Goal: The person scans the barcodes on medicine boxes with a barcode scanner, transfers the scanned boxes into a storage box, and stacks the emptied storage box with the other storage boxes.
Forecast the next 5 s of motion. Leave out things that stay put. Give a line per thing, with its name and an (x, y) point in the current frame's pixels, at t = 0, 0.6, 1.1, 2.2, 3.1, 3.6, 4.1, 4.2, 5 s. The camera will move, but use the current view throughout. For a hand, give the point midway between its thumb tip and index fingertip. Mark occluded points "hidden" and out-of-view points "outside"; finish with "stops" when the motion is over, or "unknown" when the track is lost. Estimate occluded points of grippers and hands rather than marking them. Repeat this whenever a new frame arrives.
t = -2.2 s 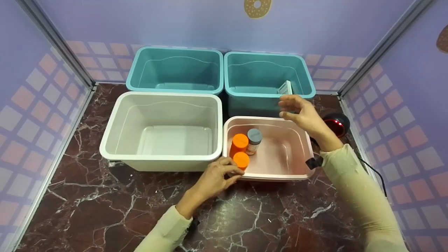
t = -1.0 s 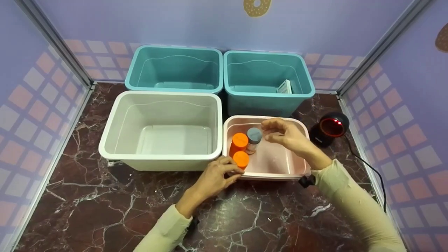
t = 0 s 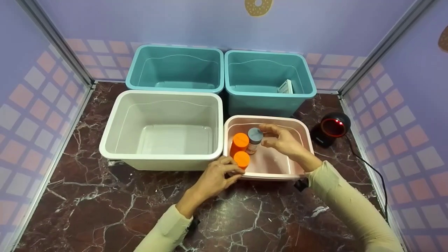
grey-capped medicine bottle with white and orange label: (254, 140) (256, 144) (257, 145) (261, 145) (276, 139) (289, 134) (305, 128) (309, 127) (333, 127)
right hand: (258, 133) (260, 138) (257, 140) (261, 142) (276, 129) (290, 123) (306, 117) (310, 116) (334, 117)

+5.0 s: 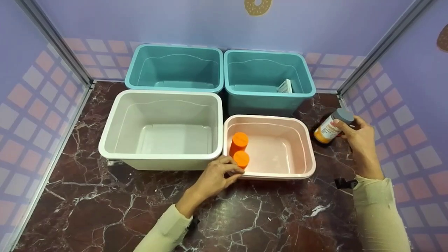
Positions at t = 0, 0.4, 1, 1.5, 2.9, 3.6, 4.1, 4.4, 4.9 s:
grey-capped medicine bottle with white and orange label: (333, 126) (336, 129) (335, 133) (334, 136) (333, 136) (335, 137) (333, 138) stops
right hand: (333, 116) (337, 121) (338, 125) (338, 129) (339, 131) (339, 133) (336, 134) stops

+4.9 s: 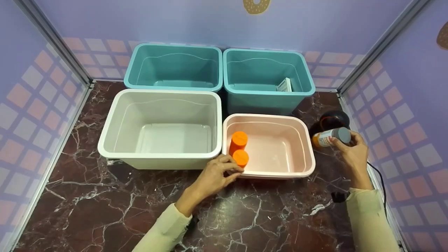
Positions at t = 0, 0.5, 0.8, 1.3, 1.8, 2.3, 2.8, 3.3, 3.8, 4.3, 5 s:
grey-capped medicine bottle with white and orange label: (331, 138) (331, 136) (332, 136) (332, 136) (333, 129) (327, 119) (310, 111) (296, 102) (287, 98) (275, 92) (254, 85)
right hand: (335, 132) (335, 131) (335, 131) (336, 130) (337, 124) (330, 113) (313, 105) (298, 97) (288, 91) (277, 86) (256, 79)

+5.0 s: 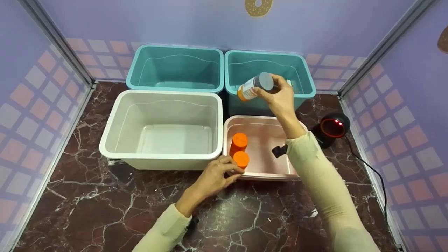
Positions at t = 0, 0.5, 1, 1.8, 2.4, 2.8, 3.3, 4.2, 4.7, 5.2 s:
grey-capped medicine bottle with white and orange label: (255, 87) (244, 83) (233, 78) (222, 75) (216, 76) (215, 78) (213, 78) (197, 84) stops
right hand: (257, 81) (246, 77) (234, 73) (223, 68) (216, 70) (214, 72) (213, 74) (217, 80) (222, 86) (227, 96)

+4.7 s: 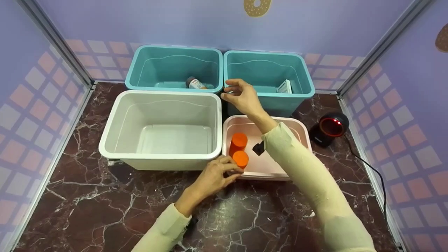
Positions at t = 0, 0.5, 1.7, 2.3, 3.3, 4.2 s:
right hand: (221, 86) (226, 96) (239, 128) (240, 132) (240, 141) (241, 137)

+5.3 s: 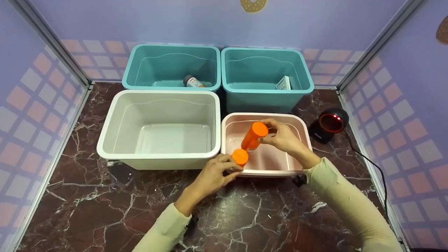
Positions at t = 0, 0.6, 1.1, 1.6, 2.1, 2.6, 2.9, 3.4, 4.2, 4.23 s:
orange medicine bottle with orange cap: (254, 137) (270, 130) (287, 122) (303, 120) (317, 119) (328, 121) (331, 124) (334, 128) stops
right hand: (256, 129) (273, 123) (290, 113) (306, 110) (320, 109) (332, 113) (335, 116) (338, 120) (339, 125) (339, 125)

